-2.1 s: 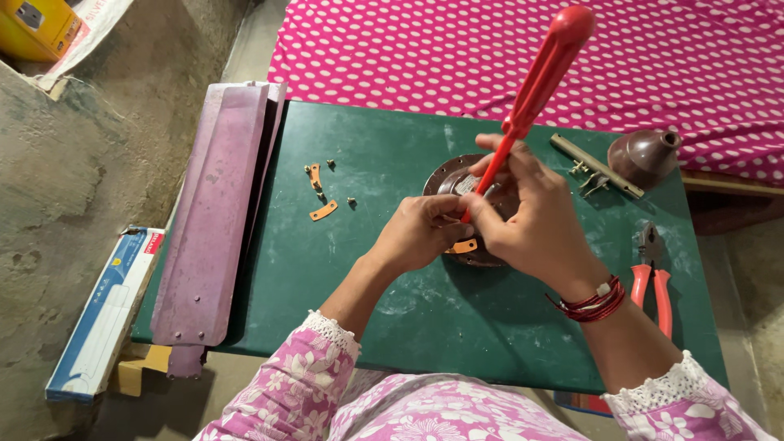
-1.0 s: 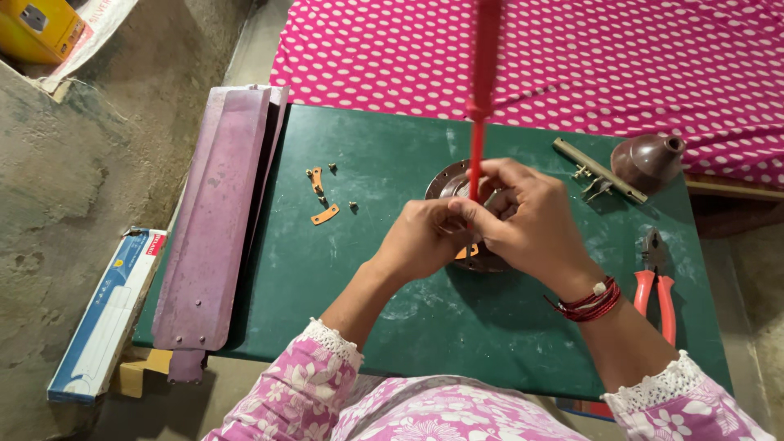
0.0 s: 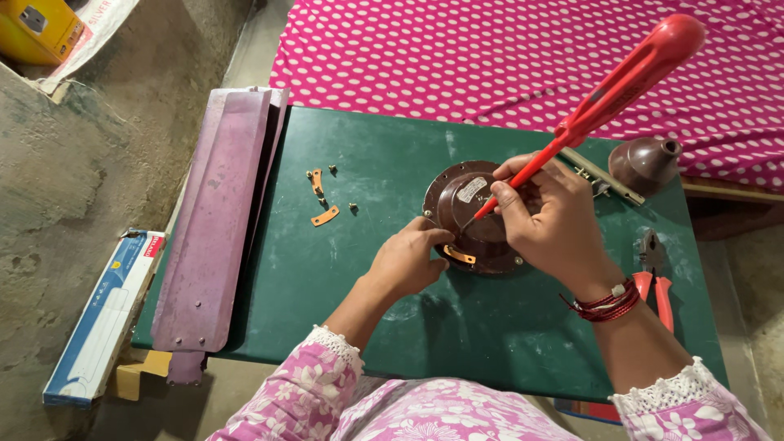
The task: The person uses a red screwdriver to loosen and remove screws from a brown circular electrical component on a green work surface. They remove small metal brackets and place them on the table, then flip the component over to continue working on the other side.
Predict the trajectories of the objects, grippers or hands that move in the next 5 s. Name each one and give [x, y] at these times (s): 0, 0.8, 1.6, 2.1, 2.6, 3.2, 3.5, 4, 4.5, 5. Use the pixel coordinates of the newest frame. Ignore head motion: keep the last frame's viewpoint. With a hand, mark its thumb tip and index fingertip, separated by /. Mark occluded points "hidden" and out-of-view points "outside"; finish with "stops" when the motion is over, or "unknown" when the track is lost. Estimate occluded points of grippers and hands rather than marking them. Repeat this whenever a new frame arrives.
red screwdriver: [567, 135] [583, 142] [596, 142] [598, 144] [506, 140] [435, 144] [436, 152] [440, 158] [385, 218] [390, 242]
orange curved bracket: [459, 255] [458, 252] [448, 297] [387, 257] [332, 221] [332, 195] stops
left hand: [413, 188]/[405, 164] [418, 195]/[405, 175] [437, 252]/[412, 226] [442, 252]/[417, 235] [326, 177]/[284, 161] [320, 126]/[296, 115] [311, 114]/[283, 104] [317, 116]/[283, 101] [352, 169]/[326, 148] [271, 149]/[245, 145]
right hand: [514, 143]/[526, 127] [540, 144]/[536, 126] [535, 156]/[536, 136] [528, 162]/[537, 140] [455, 173]/[459, 141] [439, 155]/[411, 125] [436, 164]/[411, 135] [442, 177]/[422, 148] [402, 182]/[405, 152] [387, 226]/[403, 193]

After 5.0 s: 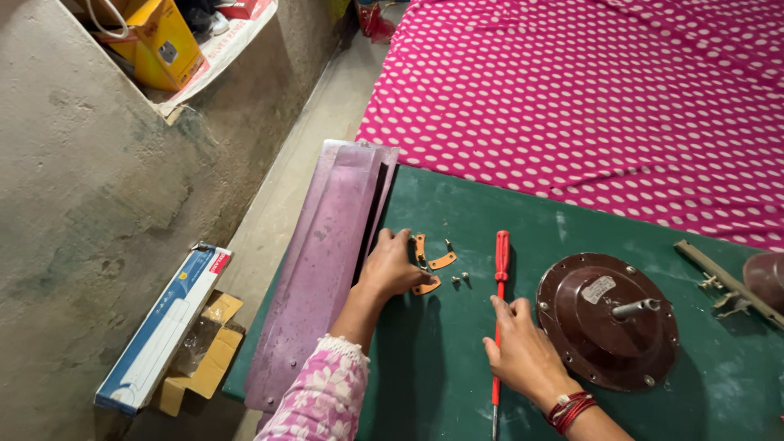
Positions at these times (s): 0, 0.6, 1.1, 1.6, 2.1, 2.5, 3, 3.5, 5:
brown round motor housing: [608, 321] [608, 321] [608, 321] [608, 321] [608, 321] [591, 315] [572, 321] [577, 346] [616, 351]
orange curved bracket: [442, 261] [438, 268] [429, 264] [427, 257] stops
orange curved bracket: [420, 246] [428, 261] [423, 256] [417, 250] stops
orange curved bracket: [426, 285] [426, 285] [426, 285] [422, 291] [417, 278] [405, 274] stops
metal rod with bolts: [730, 283] [730, 283] [730, 283] [730, 283] [730, 283] [730, 283] [730, 283] [730, 283] [750, 283]
left hand: [376, 198]/[363, 199] [360, 212]/[354, 210] [351, 222]/[352, 224] [356, 244]/[356, 252] [404, 244]/[380, 231] [495, 257]/[471, 243] [505, 280]/[475, 267] [498, 293]/[486, 276] [537, 294]/[561, 276]
right hand: [485, 294]/[519, 268] [487, 201]/[499, 195] [470, 190]/[489, 185] [451, 204]/[485, 186] [532, 207]/[548, 179] [656, 244]/[693, 220] [638, 258]/[682, 237] [658, 281]/[708, 259] [708, 286]/outside

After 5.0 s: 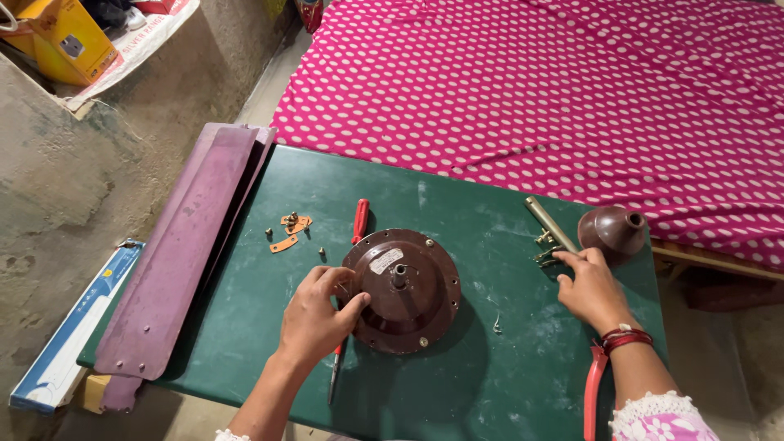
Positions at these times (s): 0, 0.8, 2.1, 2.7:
red screwdriver: [347, 294] [346, 294] [597, 170] [536, 183]
brown round motor housing: [399, 290] [392, 294] [378, 295] [380, 293]
metal rod with bolts: [564, 241] [538, 243] stops
left hand: [345, 248]/[327, 224] [335, 301]/[297, 286] [383, 235]/[353, 208] [377, 220]/[329, 194]
right hand: [542, 248]/[580, 219] [470, 254]/[477, 230] [610, 85]/[575, 64] [548, 107]/[514, 86]

